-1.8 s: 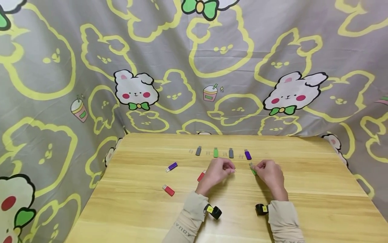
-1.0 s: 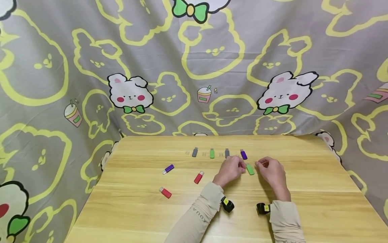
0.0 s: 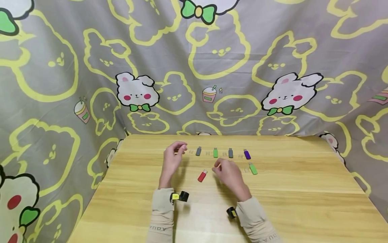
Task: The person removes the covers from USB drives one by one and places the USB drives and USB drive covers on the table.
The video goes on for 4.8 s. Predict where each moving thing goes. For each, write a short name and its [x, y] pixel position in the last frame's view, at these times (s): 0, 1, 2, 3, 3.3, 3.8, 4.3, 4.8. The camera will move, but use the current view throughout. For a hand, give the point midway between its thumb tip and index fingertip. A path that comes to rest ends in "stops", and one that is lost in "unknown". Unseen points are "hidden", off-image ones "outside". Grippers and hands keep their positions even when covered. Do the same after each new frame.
red USB drive: [202, 176] [203, 174] [213, 161] [213, 162] [213, 163] [230, 156] [234, 167] [235, 169]
clear USB cover: [205, 171] [199, 174] [209, 160] [209, 162] [209, 162] [200, 158] [212, 165] [222, 166]
left hand: [186, 146] [185, 150] [211, 160] [210, 161] [210, 162] [201, 158] [213, 166] [223, 167]
right hand: [214, 169] [204, 176] [213, 163] [213, 164] [213, 165] [230, 157] [236, 166] [237, 165]

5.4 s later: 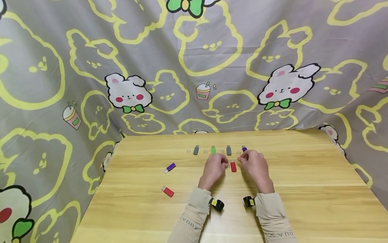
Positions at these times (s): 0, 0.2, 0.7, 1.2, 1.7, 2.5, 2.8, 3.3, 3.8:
red USB drive: [168, 192] [168, 192] [168, 192] [168, 192] [165, 190] [180, 180] [194, 170] [206, 159] [207, 158]
clear USB cover: [163, 188] [163, 188] [163, 188] [163, 188] [163, 188] [175, 181] [188, 170] [200, 158] [203, 157]
left hand: [228, 165] [226, 162] [188, 140] [146, 144] [143, 148] [163, 149] [173, 150] [191, 152] [202, 157]
right hand: [241, 160] [239, 160] [218, 161] [182, 174] [164, 190] [177, 182] [191, 172] [204, 161] [207, 160]

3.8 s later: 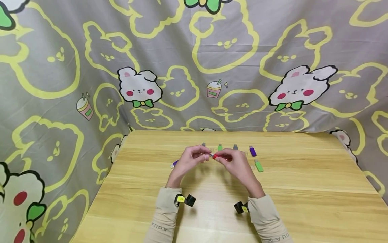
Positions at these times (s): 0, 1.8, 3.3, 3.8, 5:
red USB drive: [216, 157] [228, 158] [224, 167] stops
clear USB cover: [211, 155] [208, 153] [212, 163] [218, 164] [217, 165]
left hand: [210, 155] [208, 154] [212, 163] [218, 164] [164, 142]
right hand: [216, 158] [230, 160] [225, 164] [232, 157] [184, 162]

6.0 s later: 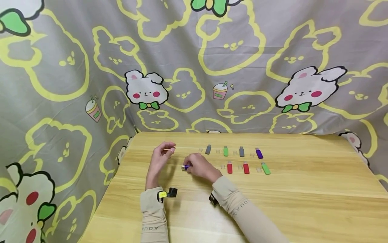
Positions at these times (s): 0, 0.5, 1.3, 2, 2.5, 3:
purple USB drive: [187, 166] [199, 162] [204, 161] [206, 160] [220, 154] hidden
clear USB cover: [183, 167] [194, 161] [199, 161] [201, 160] [187, 156] hidden
left hand: [174, 147] [189, 157] [200, 161] [202, 159] [187, 155] unknown
right hand: [186, 169] [198, 165] [203, 163] [207, 162] [219, 156] unknown

